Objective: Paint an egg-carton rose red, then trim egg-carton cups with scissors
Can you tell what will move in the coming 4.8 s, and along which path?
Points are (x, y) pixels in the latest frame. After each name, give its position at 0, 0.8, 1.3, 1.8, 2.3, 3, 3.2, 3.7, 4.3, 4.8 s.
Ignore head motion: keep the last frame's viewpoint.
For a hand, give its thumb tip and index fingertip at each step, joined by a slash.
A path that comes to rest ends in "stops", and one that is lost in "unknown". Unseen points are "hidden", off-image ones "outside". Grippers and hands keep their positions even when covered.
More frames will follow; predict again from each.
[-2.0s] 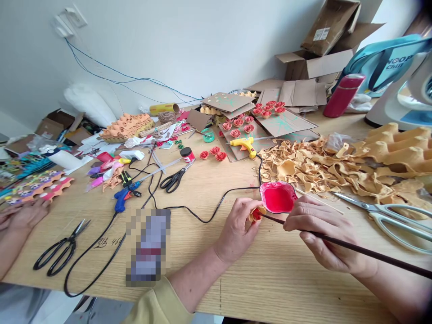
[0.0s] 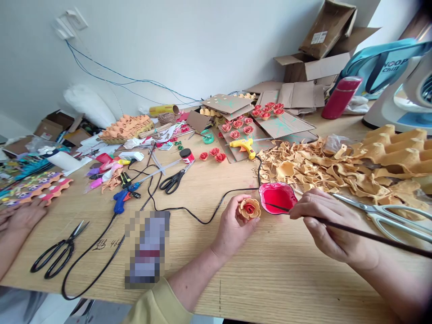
long dark paintbrush: (348, 229) (345, 199) (348, 225) (344, 237) (344, 237) (343, 246) (342, 251) (343, 247) (343, 221) (350, 206)
right hand: (308, 220)/(293, 221) (302, 203)/(297, 215) (313, 221)/(292, 222) (295, 224)/(280, 223) (308, 230)/(286, 226) (301, 238)/(282, 228) (295, 236)/(279, 231) (295, 231)/(281, 228) (298, 216)/(288, 215) (307, 206)/(301, 206)

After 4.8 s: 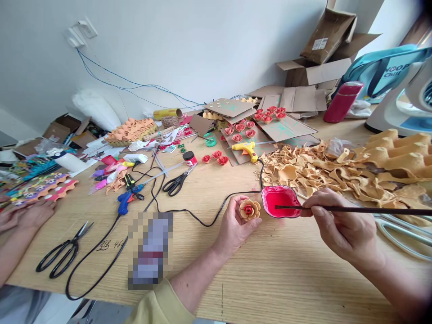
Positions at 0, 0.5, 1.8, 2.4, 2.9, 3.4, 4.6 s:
long dark paintbrush: (353, 210) (344, 245) (337, 268) (351, 220) (346, 224) (349, 213) (354, 211)
right hand: (311, 209)/(304, 209) (296, 233)/(285, 228) (286, 235)/(277, 236) (307, 217)/(297, 216) (301, 220)/(289, 217) (306, 210)/(294, 210) (307, 213)/(298, 218)

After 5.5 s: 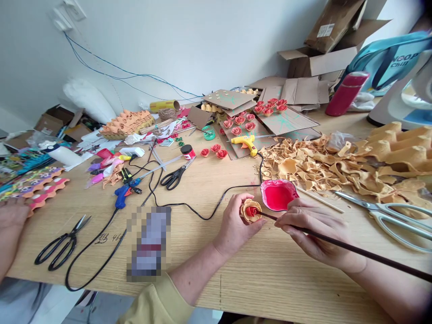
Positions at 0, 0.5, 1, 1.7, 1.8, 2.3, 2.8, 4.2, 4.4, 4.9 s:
long dark paintbrush: (344, 245) (340, 266) (345, 264) (347, 242) (346, 241) (346, 252) (345, 247) (347, 248) (347, 247) (344, 208)
left hand: (267, 221)/(253, 199) (263, 219)/(254, 201) (264, 220)/(254, 201) (264, 221)/(256, 199) (262, 220)/(256, 200) (262, 220)/(256, 201) (261, 218)/(255, 201) (262, 215)/(250, 196) (263, 214)/(250, 196) (256, 215)/(249, 195)
right hand: (285, 228)/(279, 225) (283, 233)/(276, 232) (285, 232)/(278, 231) (292, 225)/(280, 223) (291, 225)/(280, 223) (290, 227)/(279, 227) (291, 227)/(280, 228) (291, 226)/(279, 224) (293, 226)/(282, 228) (297, 205)/(294, 211)

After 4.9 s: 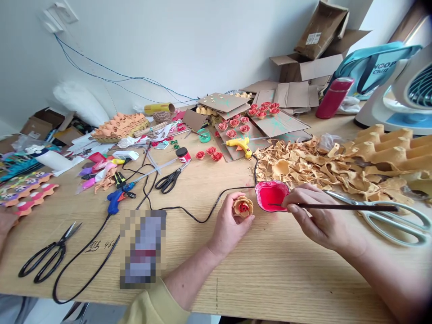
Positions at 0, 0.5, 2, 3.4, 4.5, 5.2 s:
long dark paintbrush: (333, 207) (317, 204) (338, 233) (324, 210) (338, 232) (338, 237)
left hand: (252, 216)/(245, 197) (252, 217)/(246, 198) (253, 219)/(254, 204) (254, 218)/(246, 197) (253, 219)/(251, 201) (253, 219)/(251, 202)
right hand: (289, 206)/(287, 211) (285, 207)/(284, 214) (294, 228)/(279, 225) (286, 209)/(283, 214) (287, 220)/(277, 221) (290, 228)/(277, 225)

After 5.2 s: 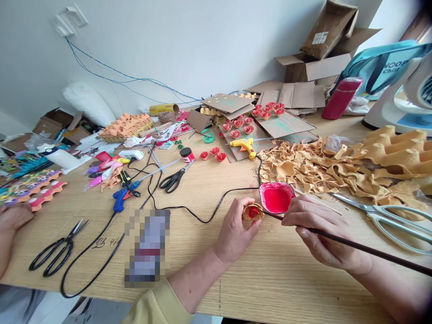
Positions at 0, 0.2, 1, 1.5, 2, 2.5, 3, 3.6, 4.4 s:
egg-carton rose with red center: (254, 212) (253, 212) (247, 207) (249, 210) (250, 211) (250, 211) (250, 211) (250, 211) (247, 207)
long dark paintbrush: (346, 241) (345, 250) (350, 225) (348, 249) (344, 258) (343, 258) (339, 268) (320, 263) (343, 220)
left hand: (257, 220)/(255, 203) (256, 220)/(255, 203) (258, 218)/(249, 197) (255, 218)/(253, 198) (256, 218)/(256, 200) (255, 218)/(255, 200) (257, 219)/(253, 200) (259, 218)/(253, 200) (256, 216)/(249, 197)
right hand: (296, 231)/(282, 228) (288, 229)/(275, 227) (300, 209)/(290, 206) (295, 230)/(281, 229) (288, 228)/(275, 229) (295, 234)/(282, 237) (289, 237)/(276, 239) (289, 239)/(274, 241) (298, 215)/(292, 215)

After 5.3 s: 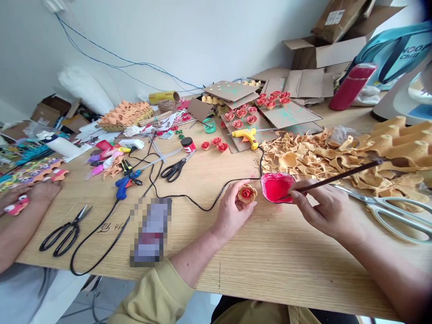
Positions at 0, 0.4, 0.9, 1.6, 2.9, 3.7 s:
egg-carton rose with red center: (246, 193) (249, 193) (252, 198) stops
long dark paintbrush: (350, 189) (353, 182) (340, 222) (340, 225) (346, 215) (347, 235)
left hand: (253, 203)/(249, 183) (252, 205)/(249, 182) (254, 208)/(256, 189) (255, 209)/(258, 191) (256, 209)/(256, 190) (255, 207)/(253, 190)

